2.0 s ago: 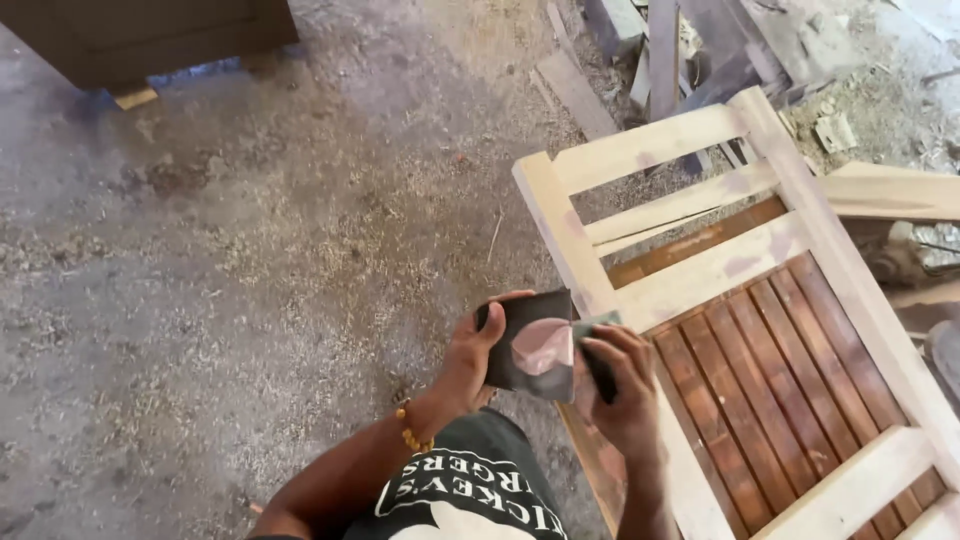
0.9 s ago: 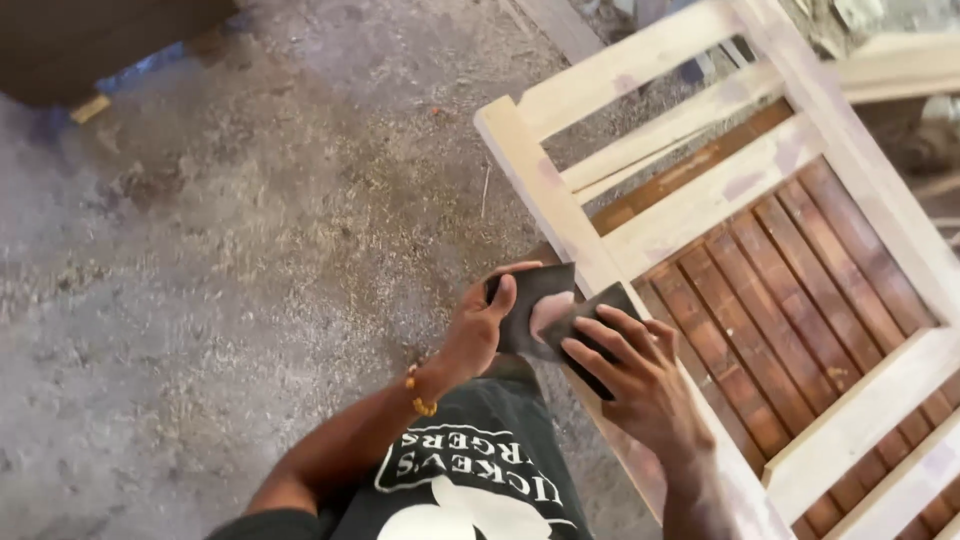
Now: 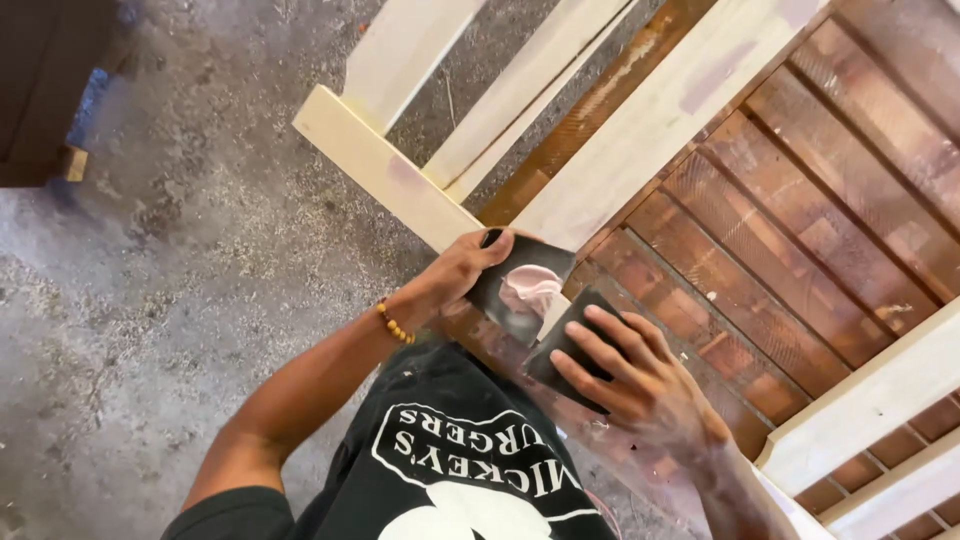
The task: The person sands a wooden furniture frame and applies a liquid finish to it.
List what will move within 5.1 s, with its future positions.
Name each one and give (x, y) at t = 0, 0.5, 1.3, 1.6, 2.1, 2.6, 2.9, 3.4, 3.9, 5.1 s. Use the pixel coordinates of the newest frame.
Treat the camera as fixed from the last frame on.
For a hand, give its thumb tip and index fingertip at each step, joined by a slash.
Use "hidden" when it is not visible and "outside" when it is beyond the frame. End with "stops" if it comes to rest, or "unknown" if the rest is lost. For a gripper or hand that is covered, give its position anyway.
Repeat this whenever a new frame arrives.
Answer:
black metal putty scraper: (523, 287) (523, 250) (368, 202) (369, 205) (381, 202) (384, 197) (385, 195) (391, 190) (412, 184) (408, 194)
black metal putty scraper: (578, 348) (570, 303) (506, 204) (499, 203) (516, 186) (519, 181) (512, 168) (537, 164) (581, 139) (501, 222)
left hand: (508, 232)/(536, 249) (505, 198)/(533, 213) (325, 158)/(368, 158) (328, 161)/(371, 160) (339, 157)/(384, 158) (345, 150)/(391, 152) (344, 150)/(390, 151) (350, 143)/(399, 148) (372, 143)/(425, 143) (373, 157)/(411, 168)
right hand: (585, 388)/(563, 349) (586, 332)/(563, 294) (509, 208)/(513, 190) (499, 203)/(505, 184) (518, 199)/(528, 177) (520, 183)/(523, 162) (517, 172)/(519, 155) (537, 167)/(541, 147) (579, 155)/(589, 126) (525, 261)/(471, 234)

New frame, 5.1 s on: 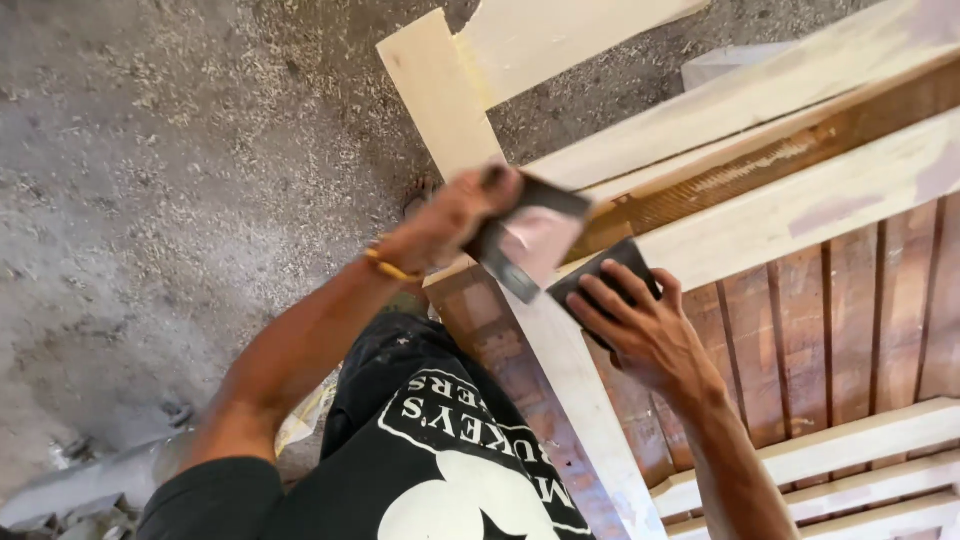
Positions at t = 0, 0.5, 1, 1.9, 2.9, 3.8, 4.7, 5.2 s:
black metal putty scraper: (530, 233) (464, 187) (555, 207) (494, 136) (497, 156) (559, 180) (593, 107) (583, 122)
black metal putty scraper: (603, 289) (581, 223) (603, 258) (607, 231) (624, 207) (650, 236) (663, 215) (652, 200)
left hand: (512, 177)/(536, 192) (424, 132)/(459, 142) (517, 164)/(549, 166) (463, 97)/(498, 93) (463, 110)/(498, 113) (530, 133)/(553, 139) (580, 69)/(604, 81) (568, 63)/(588, 80)
right hand: (607, 335)/(573, 297) (584, 254)/(552, 220) (608, 268)/(598, 235) (610, 279)/(572, 228) (621, 240)/(593, 204) (644, 251)/(640, 222) (662, 266)/(634, 220) (650, 232)/(626, 201)

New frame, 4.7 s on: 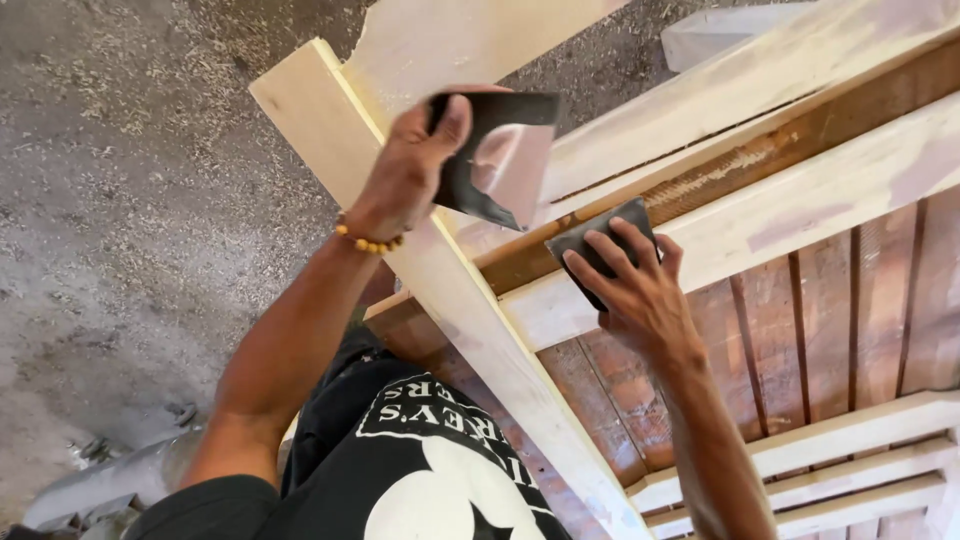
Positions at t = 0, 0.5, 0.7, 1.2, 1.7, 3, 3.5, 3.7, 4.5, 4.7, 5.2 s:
black metal putty scraper: (498, 154) (490, 170) (489, 178) (491, 169) (507, 179) (500, 198) (592, 267) (594, 262) (547, 147) (543, 152) (532, 159)
black metal putty scraper: (603, 249) (594, 231) (606, 243) (647, 221) (648, 221) (604, 268) (677, 302) (656, 297) (626, 205) (641, 223) (616, 208)
left hand: (474, 117)/(513, 120) (459, 111)/(498, 118) (462, 118)/(498, 123) (460, 115)/(492, 126) (475, 122)/(503, 132) (462, 157)/(483, 171) (573, 204)/(597, 222) (601, 215)/(604, 238) (514, 93)/(545, 106) (514, 98)/(542, 110) (503, 104)/(528, 122)
right hand: (605, 301)/(569, 258) (594, 263)/(564, 234) (603, 276)/(572, 240) (636, 264)/(610, 225) (640, 258)/(614, 222) (609, 299)/(629, 236) (654, 311)/(661, 291) (635, 338)/(625, 315) (621, 246)/(594, 216) (637, 265)/(607, 228) (615, 245)/(588, 215)

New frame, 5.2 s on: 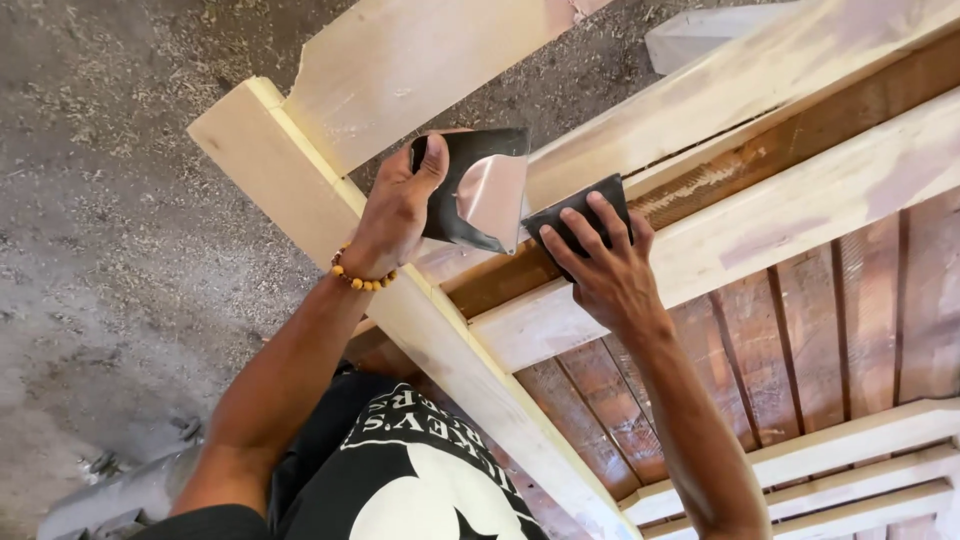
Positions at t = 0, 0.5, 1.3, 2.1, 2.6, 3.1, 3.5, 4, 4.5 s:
black metal putty scraper: (475, 186) (471, 196) (501, 187) (593, 245) (544, 146) (536, 156) (532, 164) (578, 181) (582, 169)
black metal putty scraper: (578, 224) (573, 240) (646, 199) (689, 268) (667, 215) (666, 208) (703, 163) (710, 220) (737, 230)
left hand: (436, 135)/(471, 147) (430, 148)/(462, 157) (457, 142)/(485, 165) (587, 185)/(612, 202) (514, 100)/(554, 105) (504, 103)/(542, 111) (503, 112)/(538, 118) (550, 137)/(578, 144) (553, 109)/(593, 121)
right hand: (580, 261)/(548, 233) (579, 282)/(543, 248) (642, 241)/(614, 210) (658, 310)/(659, 282) (657, 273)/(630, 227) (668, 256)/(631, 216) (696, 221)/(671, 175) (696, 242)/(702, 216) (737, 244)/(774, 203)

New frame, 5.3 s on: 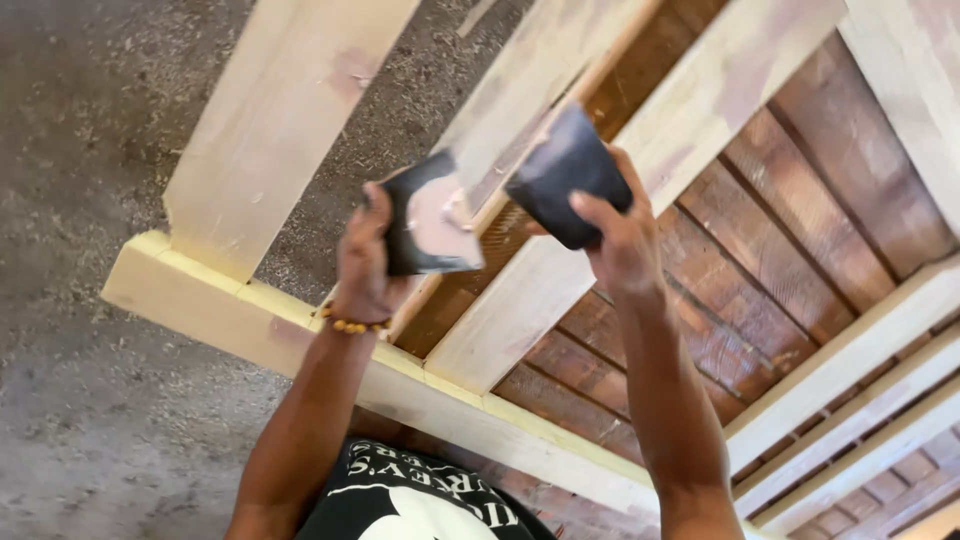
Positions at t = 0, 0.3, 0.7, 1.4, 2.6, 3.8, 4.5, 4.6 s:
black metal putty scraper: (430, 216) (510, 207) (504, 225) (400, 167) (447, 214) (409, 354) (420, 359) (425, 360)
black metal putty scraper: (569, 179) (573, 266) (578, 238) (579, 125) (564, 218) (592, 83) (622, 101) (614, 112)
left hand: (366, 185)/(413, 177) (447, 171)/(485, 163) (469, 179)/(512, 185) (342, 138)/(396, 123) (390, 191)/(440, 179) (356, 317)/(408, 305) (370, 321)/(419, 310) (371, 323)/(421, 312)
right hand: (575, 203)/(574, 150) (571, 267)/(554, 246) (578, 285)/(543, 259) (607, 181)/(554, 145) (577, 230)/(550, 219) (613, 85)/(620, 73) (660, 106)/(620, 91) (654, 123)/(615, 103)

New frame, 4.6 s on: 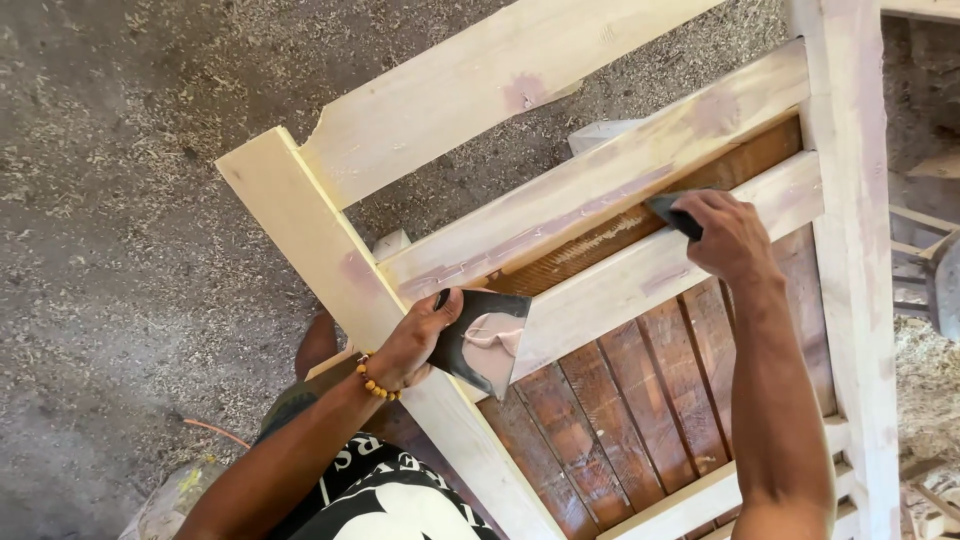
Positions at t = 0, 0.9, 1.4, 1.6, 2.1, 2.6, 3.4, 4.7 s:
black metal putty scraper: (480, 339) (532, 395) (509, 424) (537, 443) (569, 435) (531, 355) (523, 359) (498, 330)
black metal putty scraper: (675, 213) (579, 419) (565, 479) (577, 535) (601, 457) (680, 296) (634, 339) (724, 279)
left hand: (455, 288)/(485, 300) (523, 381)/(545, 355) (470, 425)/(503, 375) (511, 412)/(539, 382) (581, 403)/(585, 401) (522, 315)/(538, 313) (510, 315)/(522, 325) (476, 292)/(498, 298)
right hand: (700, 232)/(679, 207) (583, 429)/(589, 415) (550, 510)/(541, 491) outside (591, 492)/(579, 471) (658, 327)/(665, 303) (620, 347)/(626, 323) (737, 294)/(728, 266)

